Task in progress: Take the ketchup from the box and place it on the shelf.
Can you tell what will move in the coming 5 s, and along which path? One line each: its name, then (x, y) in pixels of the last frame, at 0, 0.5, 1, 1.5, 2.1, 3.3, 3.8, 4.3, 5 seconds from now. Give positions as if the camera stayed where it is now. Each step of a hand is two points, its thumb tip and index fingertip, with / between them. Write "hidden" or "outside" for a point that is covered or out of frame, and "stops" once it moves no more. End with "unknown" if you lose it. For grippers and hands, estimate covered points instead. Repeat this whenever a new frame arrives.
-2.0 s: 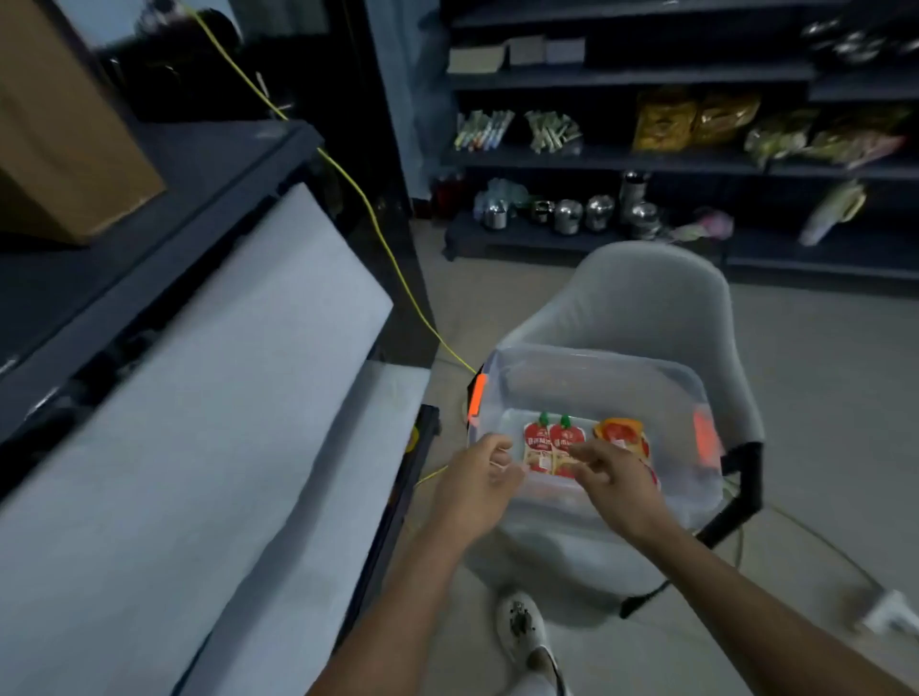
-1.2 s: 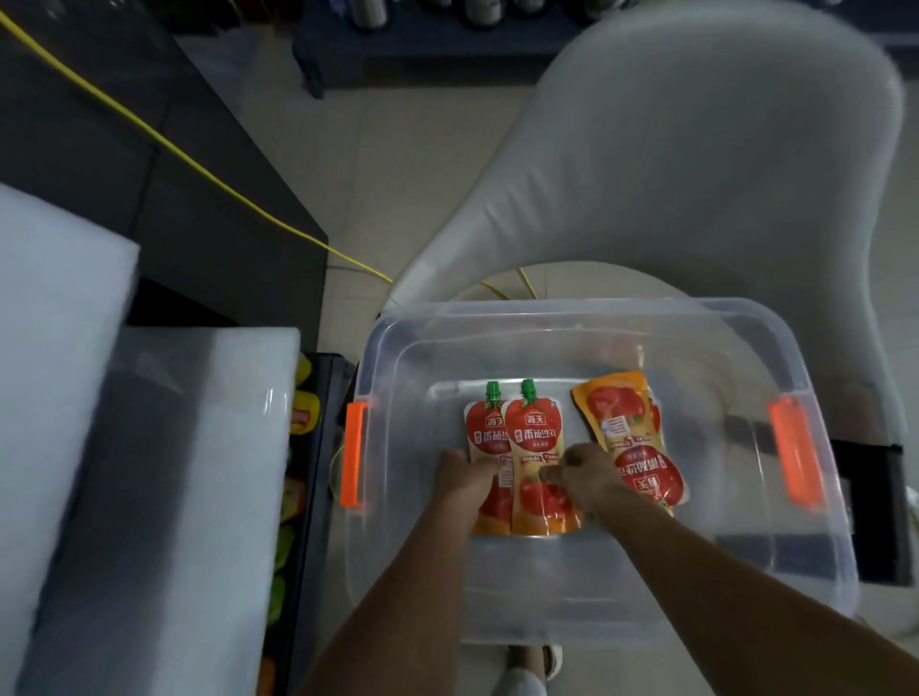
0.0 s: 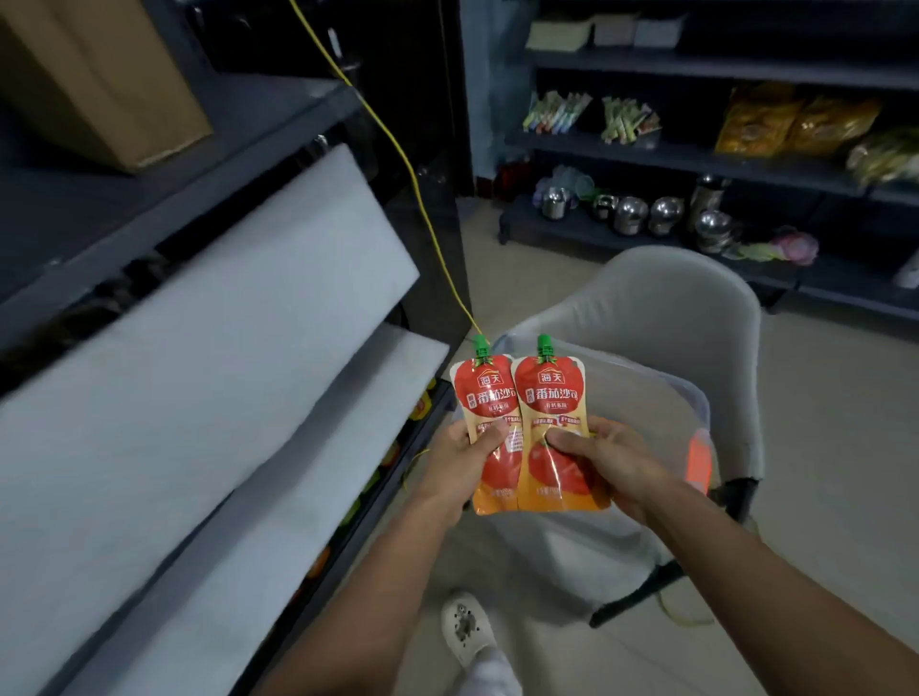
red ketchup pouch with green cap: (491, 432) (169, 522) outside outside outside outside stops
red ketchup pouch with green cap: (556, 432) (282, 463) outside outside outside outside stops
red ketchup pouch with green cap: (616, 447) (616, 447) (616, 447) (616, 447) (616, 447) (616, 447) (616, 447) (616, 447) (561, 444)
left hand: (508, 424)/(513, 422) (162, 504)/(161, 497) outside outside unknown
right hand: (543, 433)/(543, 427) (245, 491)/(263, 456) outside outside outside outside (555, 493)/(556, 462) (619, 455)/(630, 454) (605, 467)/(634, 470)

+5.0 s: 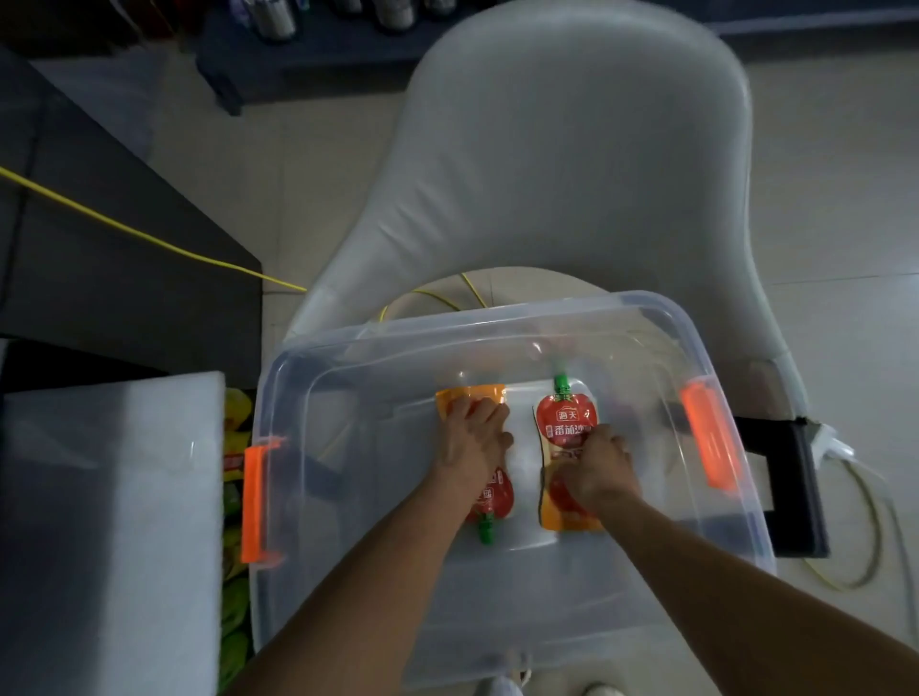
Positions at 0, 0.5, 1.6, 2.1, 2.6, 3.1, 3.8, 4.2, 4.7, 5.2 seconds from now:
red ketchup pouch with green cap: (478, 456) (426, 461) hidden hidden hidden hidden hidden hidden hidden hidden
left hand: (483, 453)/(498, 429) (453, 447)/(448, 433) unknown
right hand: (557, 466)/(591, 440) (529, 466)/(593, 406) unknown

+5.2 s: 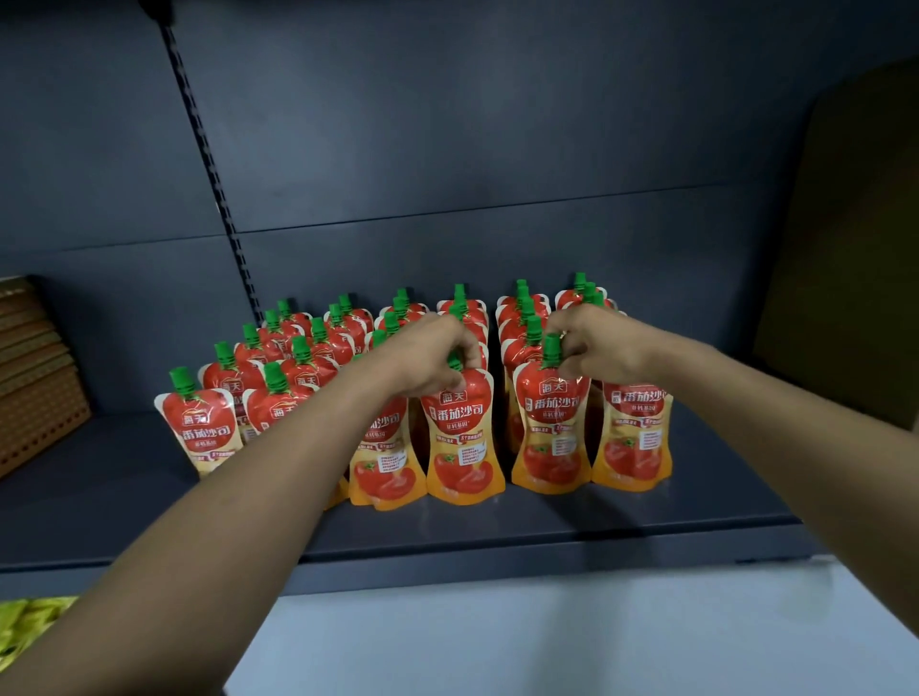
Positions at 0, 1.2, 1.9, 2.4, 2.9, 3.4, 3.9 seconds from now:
red ketchup pouch with green cap: (551, 423) (517, 426) stops
red ketchup pouch with green cap: (208, 435) (208, 435) (208, 435) (207, 451) (211, 447) (206, 453) (206, 453)
red ketchup pouch with green cap: (283, 413) (292, 448) (283, 448) (290, 447) (263, 446) (259, 445) (273, 443)
left hand: (467, 384)/(477, 371) (297, 409)/(314, 359) (294, 380)/(303, 331) (193, 416)/(205, 381) (205, 410)/(218, 382) (242, 381)/(244, 329) (274, 393)/(298, 355)
right hand: (559, 371)/(541, 345) (372, 391)/(380, 368) (349, 373)/(368, 337) (293, 399)/(306, 376) (281, 402)/(287, 391) (344, 406)/(348, 362) (353, 389)/(349, 388)

